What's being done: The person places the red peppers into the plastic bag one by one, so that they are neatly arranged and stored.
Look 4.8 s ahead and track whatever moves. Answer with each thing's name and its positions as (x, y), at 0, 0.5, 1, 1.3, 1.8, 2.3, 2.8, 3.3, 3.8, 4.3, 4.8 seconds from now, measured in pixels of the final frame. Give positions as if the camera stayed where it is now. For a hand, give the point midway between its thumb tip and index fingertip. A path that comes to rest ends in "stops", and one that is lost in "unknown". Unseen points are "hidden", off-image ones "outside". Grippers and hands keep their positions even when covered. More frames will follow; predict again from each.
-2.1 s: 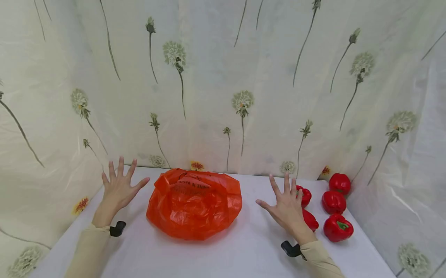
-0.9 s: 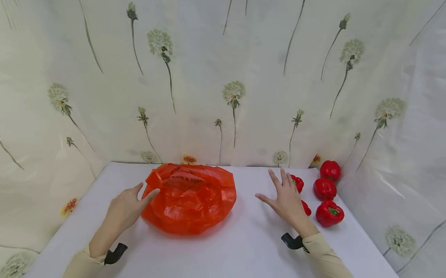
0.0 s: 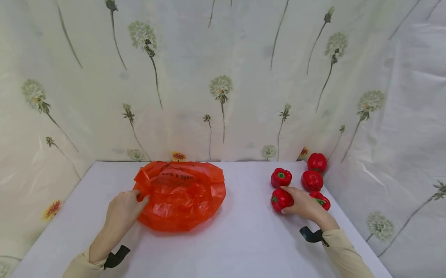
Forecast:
red bell pepper: (282, 201) (278, 198) (262, 194) (256, 197) (254, 196) (250, 187) (231, 181) (200, 177) (171, 177) (157, 182) (157, 182)
right hand: (288, 197) (286, 196) (274, 192) (268, 195) (266, 194) (264, 186) (243, 180) (212, 175) (184, 175) (170, 179) (168, 179)

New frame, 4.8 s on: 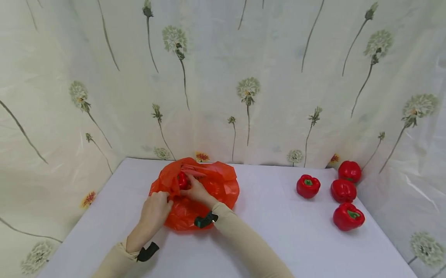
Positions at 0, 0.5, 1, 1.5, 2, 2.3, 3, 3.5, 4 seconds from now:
left hand: (181, 200) (177, 200) (178, 200) (179, 201) (180, 200) (176, 200) stops
right hand: (191, 179) (193, 185) (195, 188) (199, 186) (208, 188) (216, 192) (248, 194) (274, 197) (298, 194)

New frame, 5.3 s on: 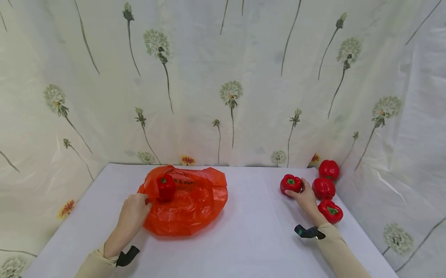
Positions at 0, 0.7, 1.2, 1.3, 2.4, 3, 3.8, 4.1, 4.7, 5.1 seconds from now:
red bell pepper: (291, 185) (291, 186) (284, 187) (282, 187) (244, 185) (205, 186) (191, 185) (188, 186) stops
right hand: (301, 182) (300, 184) (294, 185) (292, 185) (254, 183) (217, 184) (202, 182) stops

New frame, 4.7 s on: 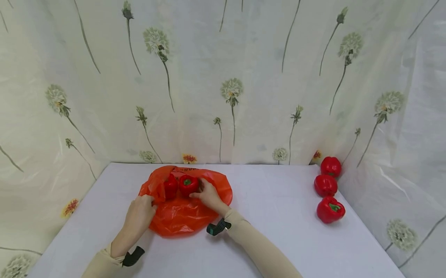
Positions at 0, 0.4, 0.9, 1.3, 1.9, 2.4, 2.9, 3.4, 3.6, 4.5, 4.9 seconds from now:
red bell pepper: (330, 209) (330, 209) (330, 209) (330, 209) (330, 209) (330, 209) (330, 209) (330, 209) (331, 210) (322, 210) (318, 209)
right hand: (203, 183) (204, 182) (202, 188) (208, 199) (247, 208) (282, 207) (323, 195) (345, 201) (342, 204) unknown

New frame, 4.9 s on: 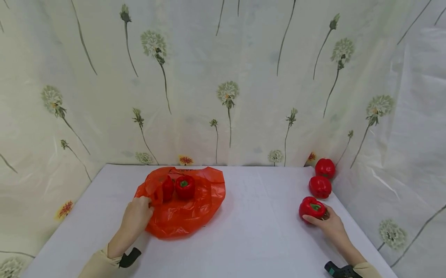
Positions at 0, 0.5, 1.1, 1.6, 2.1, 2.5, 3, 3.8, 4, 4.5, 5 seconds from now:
red bell pepper: (312, 209) (284, 208) (248, 208) (210, 198) (182, 199) (172, 200) (167, 209) stops
right hand: (319, 205) (292, 205) (255, 204) (218, 196) (193, 196) (181, 197) (177, 204) (181, 202) (186, 201) (207, 202) (244, 195)

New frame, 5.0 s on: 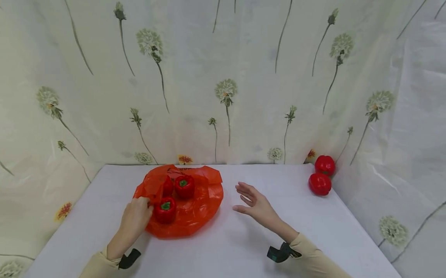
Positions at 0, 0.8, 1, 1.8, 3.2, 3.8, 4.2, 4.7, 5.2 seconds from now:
red bell pepper: (320, 184) (320, 184) (320, 184) (319, 184) (325, 188) (330, 194) (330, 194) (328, 194) (322, 193)
right hand: (243, 194) (312, 179) (322, 179) (323, 183) (331, 189) (334, 194) (335, 193) (333, 193) (327, 192)

